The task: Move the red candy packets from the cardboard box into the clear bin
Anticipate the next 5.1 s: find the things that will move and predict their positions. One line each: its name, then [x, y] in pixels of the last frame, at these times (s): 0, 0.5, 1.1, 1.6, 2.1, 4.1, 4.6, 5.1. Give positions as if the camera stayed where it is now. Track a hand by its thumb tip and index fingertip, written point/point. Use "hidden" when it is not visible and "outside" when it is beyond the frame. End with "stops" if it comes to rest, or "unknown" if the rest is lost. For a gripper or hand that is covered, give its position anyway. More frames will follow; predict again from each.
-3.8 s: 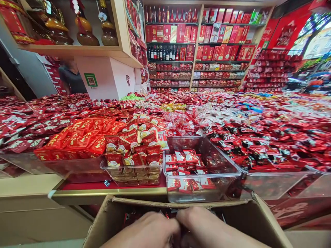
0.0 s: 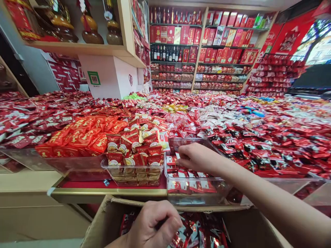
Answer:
red and white candy packet: hidden [179, 198] [180, 195] [186, 221] [177, 212] hidden hidden hidden
left hand: [180, 217]/[183, 233] [170, 194]/[170, 183] [181, 210]/[173, 191] outside/[176, 240] [178, 225]/[196, 232] unknown
right hand: [179, 165]/[184, 165] [183, 208]/[182, 215] [194, 210]/[189, 205] [191, 232]/[185, 210] [196, 236]/[185, 216] [201, 165]/[193, 158] [187, 173]/[186, 170] [180, 179]/[177, 178]

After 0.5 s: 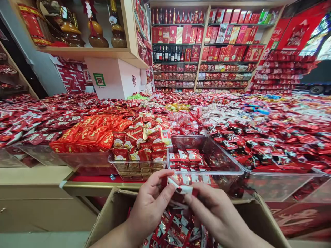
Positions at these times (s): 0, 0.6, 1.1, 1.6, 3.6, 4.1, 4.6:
red and white candy packet: [180, 189] [181, 185] [187, 208] [178, 200] hidden hidden hidden
left hand: [172, 184]/[172, 176] [182, 197]/[175, 182] [197, 235]/[178, 226] [178, 209]/[196, 219] unknown
right hand: [184, 197]/[183, 204] [194, 197]/[190, 195] [191, 217]/[186, 199] [196, 221]/[186, 204] [203, 161]/[195, 155] [189, 167]/[188, 165] [182, 174]/[179, 174]

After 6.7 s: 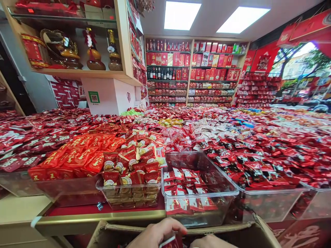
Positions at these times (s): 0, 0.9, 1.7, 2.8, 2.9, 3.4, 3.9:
red and white candy packet: [171, 242] [167, 238] outside outside outside outside [179, 222]
left hand: outside/[186, 236] [174, 209]/[178, 214] [188, 230]/[186, 229] outside outside [182, 243]/[184, 223] [187, 240]/[171, 197]

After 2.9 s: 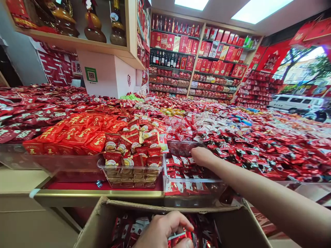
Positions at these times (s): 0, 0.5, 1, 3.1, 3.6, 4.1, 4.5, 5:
red and white candy packet: [179, 240] [182, 235] [180, 203] hidden hidden hidden hidden hidden
red and white candy packet: hidden hidden hidden hidden hidden hidden [193, 226] [194, 214]
left hand: [188, 243]/[192, 235] [181, 220]/[184, 204] [188, 218]/[173, 181] unknown
right hand: [190, 159]/[191, 156] [189, 155]/[190, 155] [187, 197]/[189, 204] [189, 181]/[187, 185] [190, 179]/[187, 179] [194, 162]/[189, 162] [199, 219]/[201, 232] [210, 220]/[204, 214]

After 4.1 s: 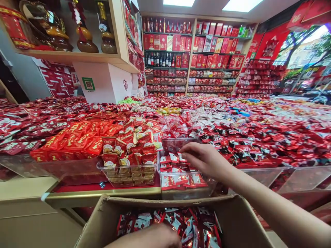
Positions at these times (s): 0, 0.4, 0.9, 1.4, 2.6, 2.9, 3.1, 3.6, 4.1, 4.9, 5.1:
red and white candy packet: hidden [185, 215] [184, 204] [185, 200] hidden hidden hidden hidden hidden hidden hidden
red and white candy packet: hidden outside [171, 238] [169, 230] [181, 243] [172, 218] [176, 222] [177, 210] [173, 204] hidden hidden
left hand: outside [191, 233]/[193, 221] [181, 205]/[182, 202] [174, 201]/[174, 192] [180, 217]/[185, 213] [166, 194]/[164, 185] [168, 198]/[165, 191] [175, 203]/[173, 188] [174, 211]/[167, 210] [175, 228]/[180, 207] [176, 230]/[182, 208]
right hand: [183, 156]/[179, 157] [189, 208]/[192, 220] [198, 208]/[191, 203] [203, 214]/[192, 208] [189, 164]/[189, 166] [176, 196]/[183, 191] [176, 210]/[185, 204] [180, 205]/[186, 206] [173, 226]/[173, 206] [195, 171]/[194, 171] [201, 187]/[200, 180]

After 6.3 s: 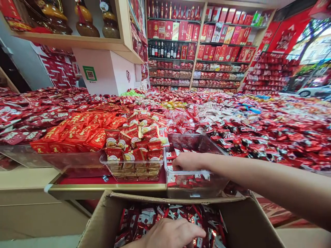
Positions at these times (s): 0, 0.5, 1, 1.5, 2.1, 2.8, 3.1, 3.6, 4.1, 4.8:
red and white candy packet: hidden hidden hidden [193, 227] [193, 206] [191, 204] [185, 207] [187, 156] [176, 185] hidden
left hand: outside/[206, 237] outside outside [184, 242]/[186, 228] [196, 214]/[197, 230] [197, 218]/[192, 227] [193, 215]/[188, 236] outside outside [193, 224]/[197, 238]
right hand: [179, 178]/[180, 173] outside outside [202, 230]/[192, 220] [198, 194]/[196, 195] [197, 196]/[195, 209] [192, 204]/[193, 212] [192, 153]/[195, 154] [183, 189]/[183, 185] [180, 182]/[183, 182]

